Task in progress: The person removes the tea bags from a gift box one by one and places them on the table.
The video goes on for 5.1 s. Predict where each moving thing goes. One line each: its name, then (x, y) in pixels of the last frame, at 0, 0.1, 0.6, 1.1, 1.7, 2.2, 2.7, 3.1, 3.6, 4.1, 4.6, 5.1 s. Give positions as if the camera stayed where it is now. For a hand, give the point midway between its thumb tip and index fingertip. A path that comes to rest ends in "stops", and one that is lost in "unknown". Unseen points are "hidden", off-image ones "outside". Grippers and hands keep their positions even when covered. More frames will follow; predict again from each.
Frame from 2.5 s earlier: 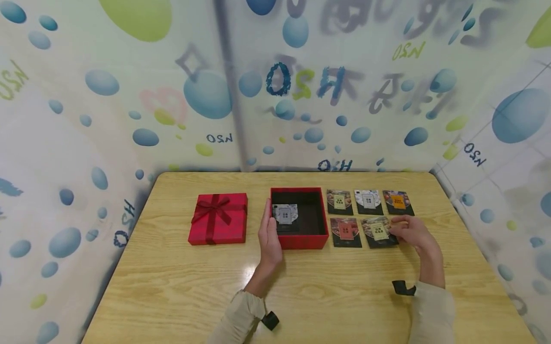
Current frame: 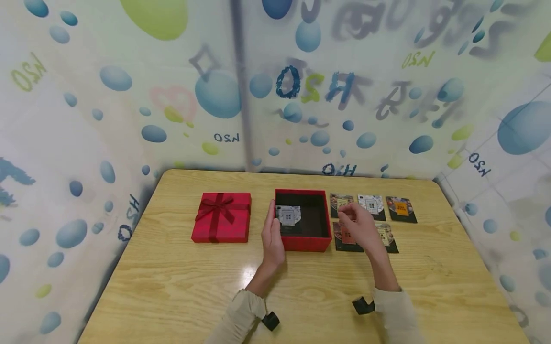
right hand: (334, 212) (328, 211) (313, 205) (294, 208) (288, 215) (287, 215) (287, 214) (291, 208) (290, 213) stops

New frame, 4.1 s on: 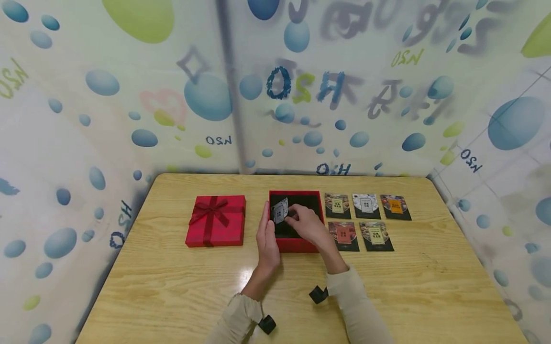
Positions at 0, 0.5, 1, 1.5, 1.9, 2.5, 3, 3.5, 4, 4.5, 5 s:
black and white tea bag: (282, 214) (283, 217) (284, 219) (284, 214) (283, 212) (286, 208) (293, 206) (306, 202) (319, 202) (332, 205) (343, 208)
right hand: (282, 215) (285, 215) (284, 214) (286, 211) (285, 208) (291, 204) (298, 200) (312, 197) (325, 198) (338, 200) (352, 203)

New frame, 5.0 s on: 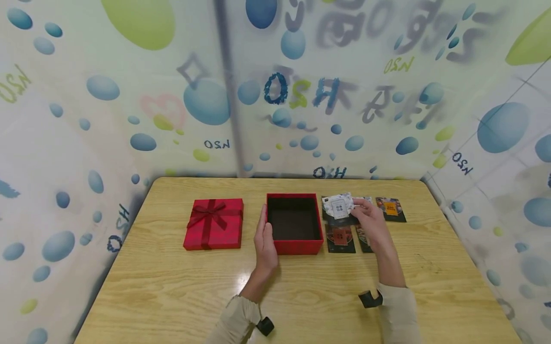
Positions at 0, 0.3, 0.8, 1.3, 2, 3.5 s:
black and white tea bag: (339, 209) (350, 213) (367, 213) (380, 215) (401, 225) (404, 237)
right hand: (348, 205) (356, 207) (373, 207) (387, 211) (408, 220) (416, 234)

